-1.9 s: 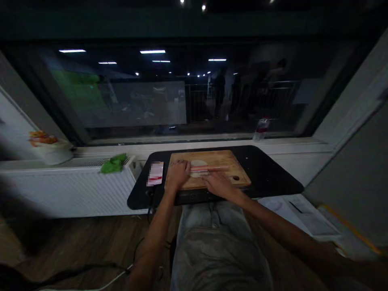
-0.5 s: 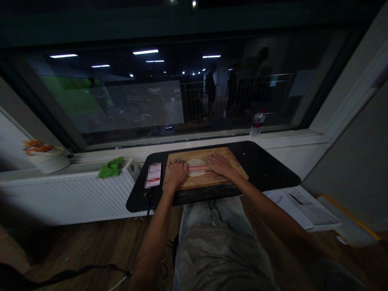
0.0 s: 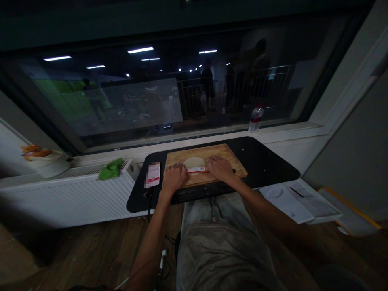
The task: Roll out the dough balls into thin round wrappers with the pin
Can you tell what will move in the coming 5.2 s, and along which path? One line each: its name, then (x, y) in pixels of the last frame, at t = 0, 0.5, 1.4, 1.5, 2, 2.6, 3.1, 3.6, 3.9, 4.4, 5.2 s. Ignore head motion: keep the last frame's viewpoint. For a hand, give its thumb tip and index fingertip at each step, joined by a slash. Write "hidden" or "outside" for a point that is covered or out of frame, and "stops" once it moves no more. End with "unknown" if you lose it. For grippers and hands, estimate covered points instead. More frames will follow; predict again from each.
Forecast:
wooden rolling pin with red and white label: (197, 169) (197, 172) (197, 166) (197, 164) (196, 163) (198, 152) (196, 154) (196, 155) (196, 155) (197, 156) (197, 162)
left hand: (184, 170)/(184, 170) (183, 168)/(184, 169) (184, 161)/(184, 158) (185, 161)/(184, 160) (183, 160)/(182, 162) (193, 166)/(190, 162) (198, 175)/(196, 163) (193, 174)/(195, 162) (199, 173)/(195, 161) (194, 172)/(194, 163) (182, 160)/(184, 160)
right hand: (208, 163)/(208, 163) (209, 165)/(208, 162) (206, 156)/(206, 155) (205, 154)/(205, 154) (204, 152)/(205, 155) (213, 145)/(213, 151) (212, 147)/(212, 151) (212, 148)/(212, 151) (212, 148)/(212, 151) (212, 149)/(212, 152) (210, 153)/(210, 155)

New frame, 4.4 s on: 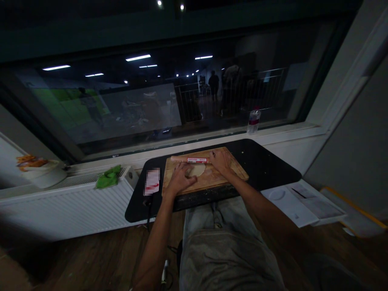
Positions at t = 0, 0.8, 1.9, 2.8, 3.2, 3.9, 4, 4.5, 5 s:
wooden rolling pin with red and white label: (196, 160) (196, 167) (197, 171) (198, 173) (198, 173) (197, 166) (197, 166) (197, 167) (198, 171)
left hand: (194, 176)/(194, 168) (181, 165)/(183, 164) (181, 171)/(182, 174) (182, 173)/(182, 172) (182, 171)/(182, 168) (181, 164)/(180, 164) (181, 164)/(180, 164) (182, 166)/(182, 166) (183, 166)/(183, 165)
right hand: (211, 152)/(211, 155) (209, 157)/(210, 158) (213, 164)/(214, 163) stops

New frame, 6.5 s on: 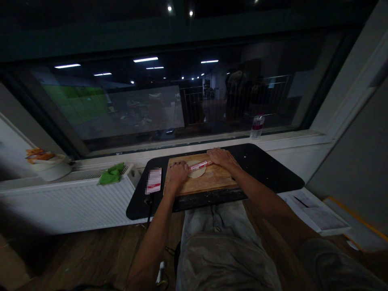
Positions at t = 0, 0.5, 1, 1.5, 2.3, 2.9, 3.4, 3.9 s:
wooden rolling pin with red and white label: (199, 165) (200, 168) (201, 169) (202, 172) (205, 174) (201, 169) stops
left hand: (186, 166)/(185, 166) (185, 166)/(185, 166) (188, 171)/(188, 170) (193, 177)/(192, 172) (198, 181)/(194, 172) (189, 169)/(189, 165) (186, 166)/(185, 163) unknown

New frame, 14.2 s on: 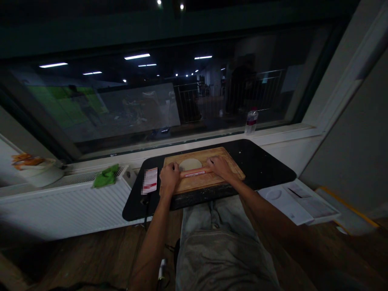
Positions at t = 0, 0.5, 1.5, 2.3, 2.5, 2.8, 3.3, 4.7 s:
wooden rolling pin with red and white label: (193, 172) (193, 172) (193, 171) (189, 160) (189, 161) stops
right hand: (209, 159)/(208, 164) (206, 160)/(206, 164) (205, 160)/(207, 165) (200, 153)/(203, 154) stops

